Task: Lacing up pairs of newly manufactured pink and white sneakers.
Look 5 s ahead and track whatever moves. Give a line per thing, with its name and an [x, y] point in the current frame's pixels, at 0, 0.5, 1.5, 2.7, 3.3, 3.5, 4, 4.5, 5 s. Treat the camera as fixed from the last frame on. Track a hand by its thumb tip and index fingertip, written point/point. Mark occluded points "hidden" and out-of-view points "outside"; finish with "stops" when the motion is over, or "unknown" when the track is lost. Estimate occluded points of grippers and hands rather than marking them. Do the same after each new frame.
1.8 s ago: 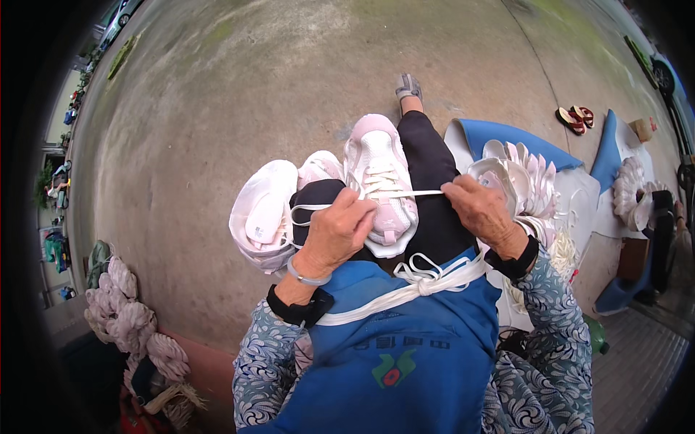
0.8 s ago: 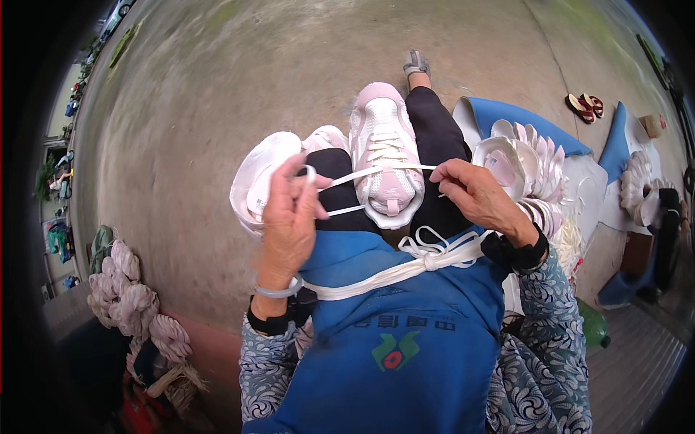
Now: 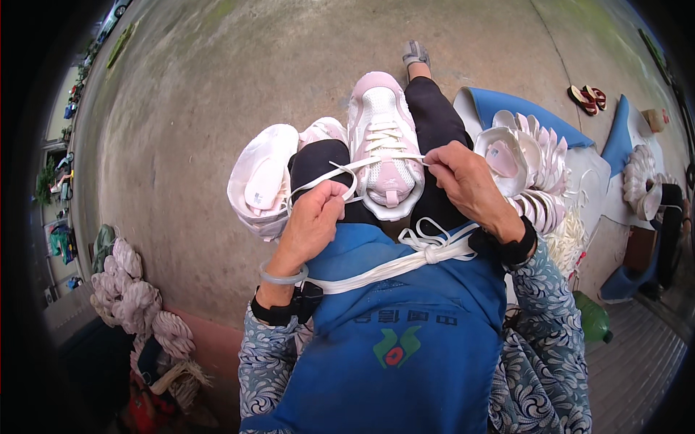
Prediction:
white shoelace: [384, 157] [382, 158] [381, 157] [396, 151] [398, 135] [403, 138] [394, 139] [390, 140] [400, 141]
pink and white sneaker upper: [386, 146] [386, 146] [383, 146] [391, 147] [393, 134] [395, 133] [386, 137] stops
left hand: [344, 194]/[347, 205] [346, 193]/[349, 200] [346, 171]/[344, 171] [369, 161]/[365, 155] [379, 169]/[375, 155] [381, 164]/[381, 150] [373, 168]/[372, 147] [378, 167]/[373, 149] [378, 164]/[373, 145]
right hand: [433, 167]/[431, 165] [435, 161]/[432, 157] [421, 150]/[418, 148] [421, 150]/[424, 144] [428, 162]/[425, 153] [434, 157]/[433, 137] [428, 160]/[417, 144] [421, 155]/[424, 152] [359, 262]/[364, 260]

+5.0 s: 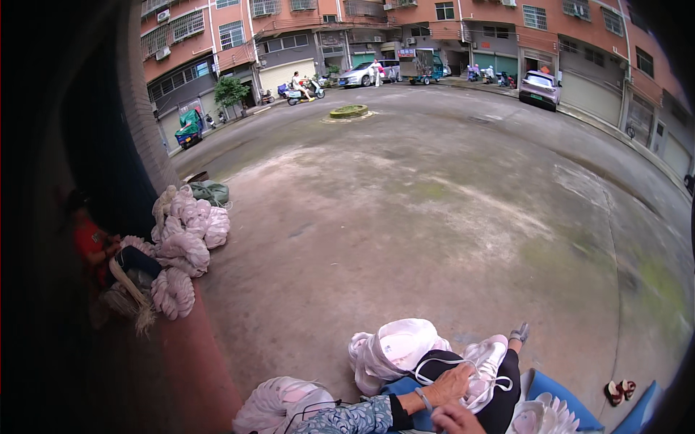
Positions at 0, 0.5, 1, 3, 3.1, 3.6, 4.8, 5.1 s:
left hand: [466, 383]/[472, 371] [466, 376]/[469, 368] [466, 377]/[470, 370] [468, 386]/[472, 373] [468, 386]/[472, 373] [467, 387]/[472, 374] [473, 374]/[472, 369] [477, 373]/[474, 369]
right hand: [440, 414]/[439, 417] [474, 384]/[479, 380] [472, 380]/[477, 380] [477, 409]/[474, 396] [483, 409]/[479, 403] [511, 402]/[505, 404] [503, 411]/[500, 412] [511, 408]/[504, 411]

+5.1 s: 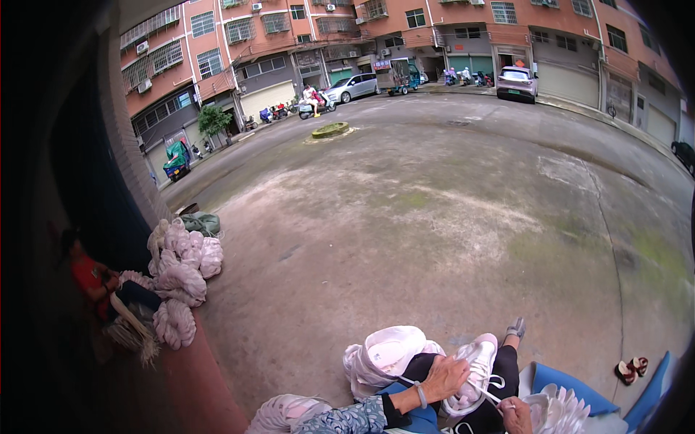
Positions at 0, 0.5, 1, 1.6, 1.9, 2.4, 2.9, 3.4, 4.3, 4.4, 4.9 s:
left hand: [468, 373]/[465, 369] [475, 381]/[466, 384] [478, 384]/[470, 383] [471, 388]/[473, 381] [472, 385]/[472, 379] [472, 383]/[474, 374] [470, 384]/[475, 375] [475, 383]/[476, 377] [462, 376]/[465, 365] [465, 375]/[468, 368] [465, 367]/[460, 370]
right hand: [505, 404]/[500, 408] [514, 402]/[502, 404] [511, 404]/[499, 410] [509, 401]/[495, 408] [514, 398]/[501, 404] [536, 398]/[523, 410] unknown

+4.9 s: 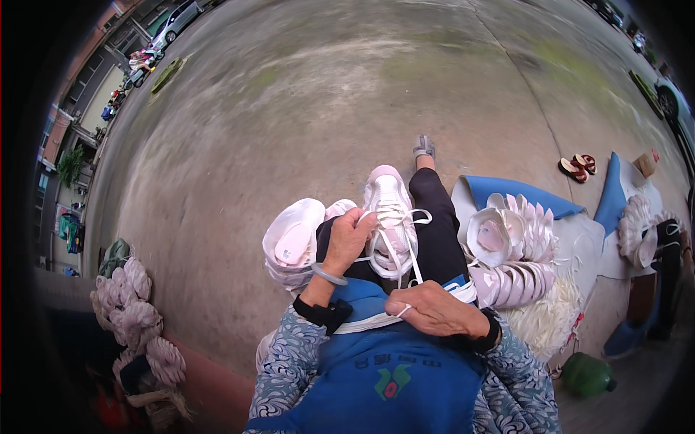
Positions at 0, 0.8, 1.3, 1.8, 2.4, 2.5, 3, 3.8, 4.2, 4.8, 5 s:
left hand: [374, 217]/[373, 223] [358, 217]/[353, 201] [376, 244]/[384, 252] [366, 242]/[373, 245] [375, 258]/[371, 253] [372, 259]/[367, 258] [371, 253]/[364, 259] [390, 269]/[383, 284] [408, 272]/[402, 294] [354, 260]/[359, 279] [387, 281]/[387, 298]
right hand: [393, 307]/[399, 309] [353, 310]/[353, 309] [320, 311]/[324, 300] [337, 316]/[337, 305] [421, 232]/[420, 231] [408, 248]/[403, 254] outside/[372, 433] [419, 231]/[415, 226] [413, 223]/[414, 213] [427, 211]/[423, 205] [406, 256]/[404, 268]

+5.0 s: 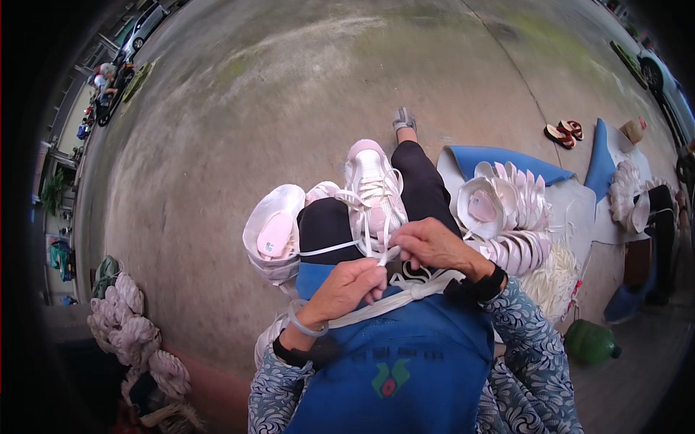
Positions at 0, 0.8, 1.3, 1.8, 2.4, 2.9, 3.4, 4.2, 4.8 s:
left hand: [380, 269]/[382, 286] [293, 216]/[305, 225] [325, 224]/[334, 234] [337, 227]/[348, 233] [389, 223]/[394, 215] [389, 222]/[394, 216] [390, 219]/[395, 215] [390, 223]/[396, 219] [395, 223]/[401, 216]
right hand: [398, 238]/[396, 251] [429, 201]/[427, 201] [439, 219]/[429, 211] [428, 228]/[424, 218] [414, 209]/[415, 207] [416, 209]/[416, 207] [412, 205]/[413, 207] stops

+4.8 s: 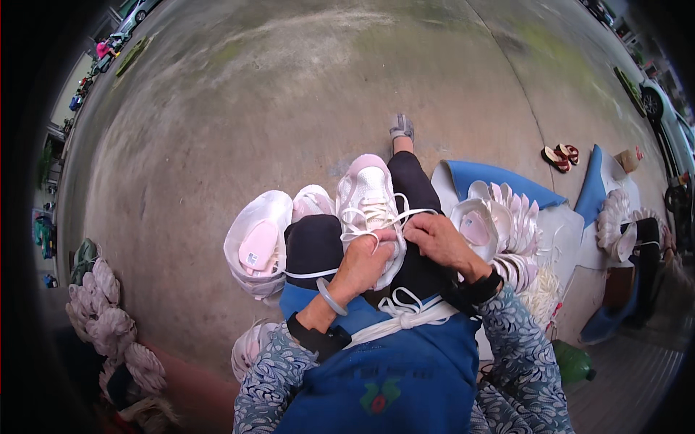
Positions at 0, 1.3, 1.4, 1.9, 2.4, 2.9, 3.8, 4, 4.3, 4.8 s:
left hand: [390, 246]/[396, 238] [361, 252]/[362, 253] [352, 242]/[358, 244] [336, 243]/[348, 256] [348, 243]/[351, 238] [353, 234]/[348, 230] [352, 242]/[347, 239] [335, 257]/[325, 257] unknown
right hand: [409, 233]/[409, 235] [400, 253]/[402, 247] [389, 272]/[384, 259] [381, 259]/[374, 242] [373, 248]/[374, 244] [373, 246]/[377, 246] [366, 246]/[365, 245] [391, 235]/[396, 240] [407, 204]/[409, 196] [414, 248]/[431, 207]

